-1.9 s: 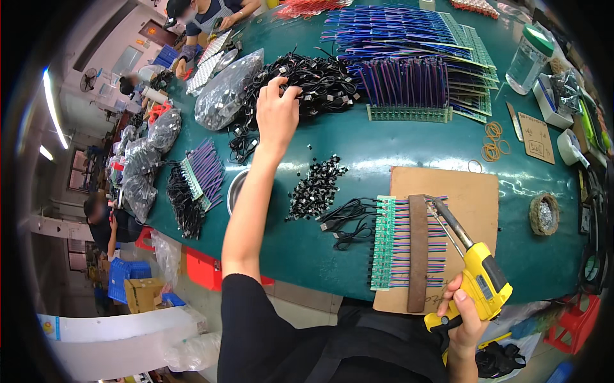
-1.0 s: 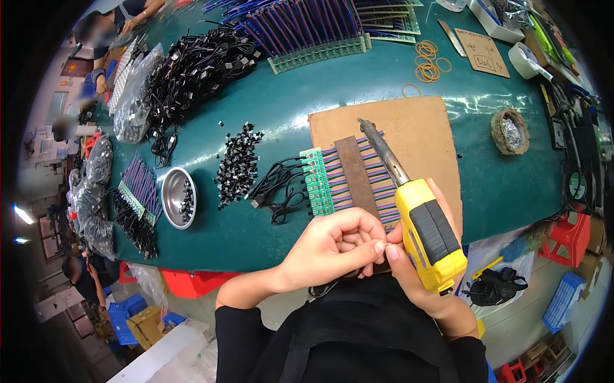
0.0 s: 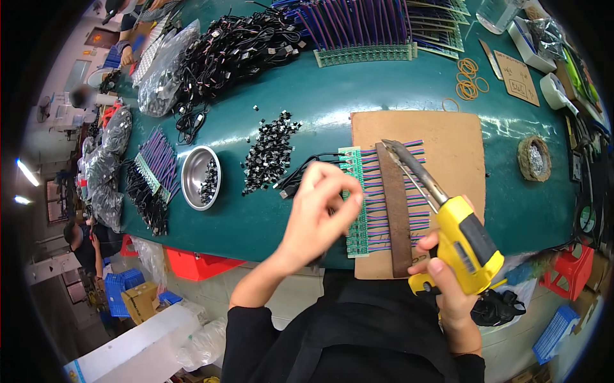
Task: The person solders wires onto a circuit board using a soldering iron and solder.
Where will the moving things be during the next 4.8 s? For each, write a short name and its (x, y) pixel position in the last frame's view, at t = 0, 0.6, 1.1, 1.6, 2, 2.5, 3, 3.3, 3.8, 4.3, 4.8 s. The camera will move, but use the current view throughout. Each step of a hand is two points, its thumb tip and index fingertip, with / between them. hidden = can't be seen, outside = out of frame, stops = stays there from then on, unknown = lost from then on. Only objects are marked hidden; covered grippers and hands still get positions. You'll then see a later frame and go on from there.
yellow soldering gun: (457, 220) (428, 235) (428, 234) (435, 235) (428, 240) (427, 242) (461, 227) (473, 222) (487, 214) (492, 200) (501, 203)
bundled black USB cable: (323, 239) (331, 185) (332, 185) (332, 184) (318, 178) (319, 176) (309, 190) (303, 199) stops
bundled black USB cable: hidden hidden hidden hidden hidden hidden hidden (239, 66) (265, 61) (337, 94) (331, 79)
left hand: (358, 199)/(357, 195) (345, 177)/(339, 174) (344, 178)/(341, 175) (342, 178)/(340, 174) (334, 186)/(344, 180) (327, 183)/(344, 180) (331, 186)/(344, 182) (243, 70)/(241, 58) (258, 56)/(250, 69) (327, 97)/(308, 79) (323, 91)/(313, 67)
right hand: (432, 259)/(451, 206) (412, 269)/(428, 218) (409, 270)/(426, 218) (420, 271)/(425, 230) (414, 274)/(419, 235) (410, 277)/(425, 227) (444, 263)/(448, 227) (456, 258)/(458, 225) (471, 250)/(469, 220) (464, 239)/(476, 201) (474, 236)/(485, 208)

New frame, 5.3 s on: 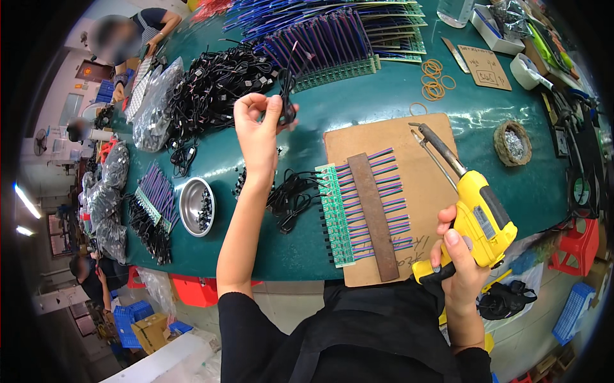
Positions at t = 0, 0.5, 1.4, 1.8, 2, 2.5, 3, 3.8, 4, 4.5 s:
yellow soldering gun: (474, 194) (473, 195) (475, 194) (468, 192) (460, 192) (447, 197) (417, 231) (409, 242) (406, 243) (416, 243)
bundled black USB cable: (286, 101) (304, 107) (322, 90) stops
bundled black USB cable: hidden hidden (298, 130) (385, 230) (382, 248) (362, 244) (333, 258) (311, 200) stops
left hand: (279, 100)/(265, 96) (304, 104)/(306, 97) (311, 110)/(319, 103) (392, 235)/(381, 237) (391, 252)/(386, 249) (393, 247)/(395, 242) (375, 264)/(373, 257) (328, 199)/(324, 197) stops
right hand: (451, 230)/(461, 202) (453, 229)/(462, 199) (453, 229)/(463, 198) (430, 238)/(469, 181) (427, 237)/(464, 181) (419, 243)/(450, 183) (398, 275)/(423, 211) (397, 277)/(403, 236) (396, 277)/(403, 233) (403, 277)/(411, 231)

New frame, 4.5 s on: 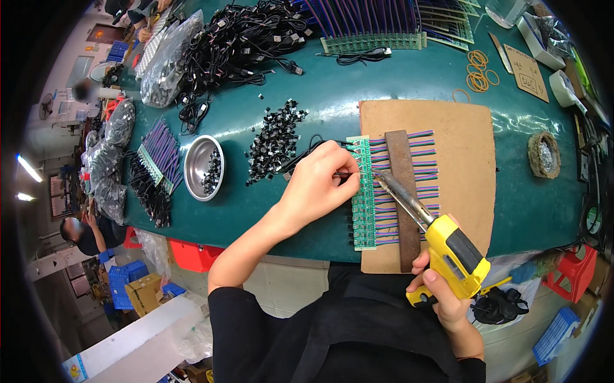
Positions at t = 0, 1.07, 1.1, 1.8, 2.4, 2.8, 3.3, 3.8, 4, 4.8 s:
yellow soldering gun: (444, 237) (448, 243) (446, 243) (458, 240) (493, 231) (507, 225) (470, 214) (445, 225) (443, 224) (460, 241)
bundled black USB cable: (363, 56) (363, 56) (363, 56) (363, 56) (362, 55) (360, 125) (400, 261) (379, 263) (377, 264) (338, 190)
bundled black USB cable: (341, 176) hidden hidden hidden (312, 187) (312, 187) (312, 187) (312, 187) (312, 187) hidden
left hand: (353, 175)/(350, 170) (350, 185)/(359, 178) (348, 185)/(359, 179) (344, 189)/(356, 181) (341, 60)/(340, 48) (352, 84)/(353, 94) (416, 275)/(404, 268) (408, 269)/(408, 260) (406, 266)/(404, 258) (354, 190)/(352, 183)
right hand: (427, 272)/(440, 223) (432, 276)/(438, 236) (432, 277)/(438, 234) (438, 275)/(447, 231) (474, 266)/(477, 231) (483, 258)/(489, 226) (439, 258)/(477, 195) (421, 269)/(455, 212) (417, 268)/(452, 207) (435, 280)/(462, 219)

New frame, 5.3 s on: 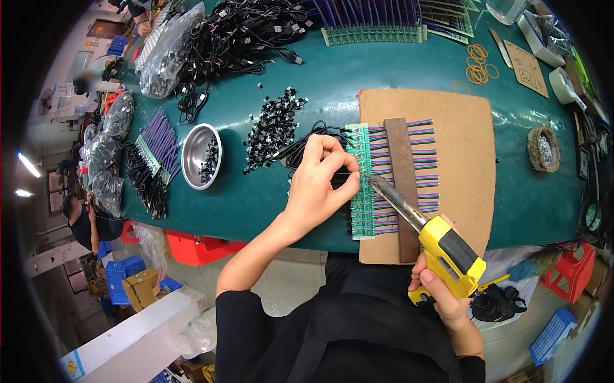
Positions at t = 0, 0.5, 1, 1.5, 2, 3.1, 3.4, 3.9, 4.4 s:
yellow soldering gun: (440, 237) (445, 238) (436, 234) (441, 235) (459, 230) (492, 201) (489, 212) (486, 215) (456, 226)
bundled black USB cable: (339, 178) (339, 179) (340, 177) (342, 176) (333, 171) (311, 186) stops
bundled black USB cable: hidden hidden hidden hidden hidden (405, 250) (397, 255) (387, 251) (382, 254)
left hand: (354, 176)/(350, 167) (353, 177)/(349, 170) (353, 177)/(349, 169) (353, 177)/(349, 170) (350, 175)/(349, 168) (366, 277)/(340, 255) (381, 284)/(405, 248) (422, 259)/(416, 257) (414, 259)/(414, 249)
right hand: (422, 273)/(439, 222) (424, 273)/(444, 219) (419, 269)/(436, 216) (423, 271)/(438, 222) (439, 266)/(443, 232) (463, 238)/(486, 193) (454, 251)/(491, 196) (448, 252)/(485, 199) (430, 257)/(469, 212)

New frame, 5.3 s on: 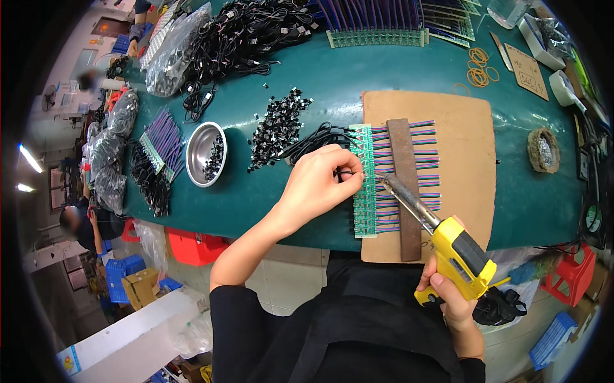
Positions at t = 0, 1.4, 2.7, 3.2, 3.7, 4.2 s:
yellow soldering gun: (451, 239) (460, 240) (440, 249) (434, 248) (465, 244) (479, 232)
bundled black USB cable: (342, 173) (299, 185) hidden hidden hidden hidden
left hand: (356, 178)/(355, 172) (363, 181)/(366, 174) (345, 182)/(364, 179) stops
right hand: (435, 277)/(451, 221) (437, 276)/(460, 221) (424, 279)/(438, 232) (420, 280)/(432, 231) (444, 279)/(460, 230) (458, 268)/(466, 229)

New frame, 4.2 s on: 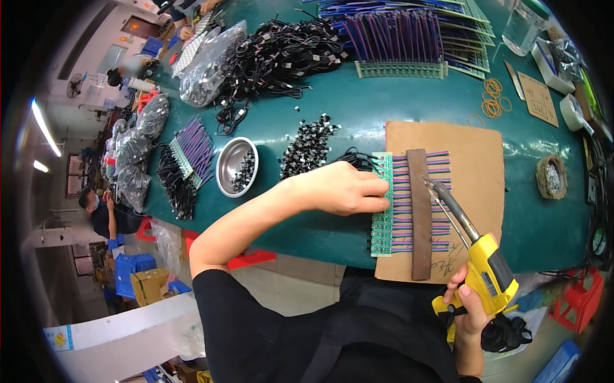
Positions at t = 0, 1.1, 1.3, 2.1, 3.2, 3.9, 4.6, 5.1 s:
yellow soldering gun: (485, 255) (482, 253) (466, 248) (466, 263) (457, 269) (456, 271) (446, 272) (465, 268)
bundled black USB cable: hidden (364, 203) (400, 263) (364, 210) (363, 209) (364, 211) stops
left hand: (367, 204)/(384, 202) (382, 191)/(382, 187) (419, 259)/(417, 255) (377, 211)/(374, 205) (377, 211)/(376, 205) (378, 215)/(376, 208) stops
right hand: (464, 288)/(473, 252) (453, 283)/(468, 247) (435, 278)/(472, 232) (443, 294)/(459, 252) (435, 299)/(446, 264) (438, 301)/(447, 267) (431, 302)/(438, 274) (446, 299)/(449, 275)

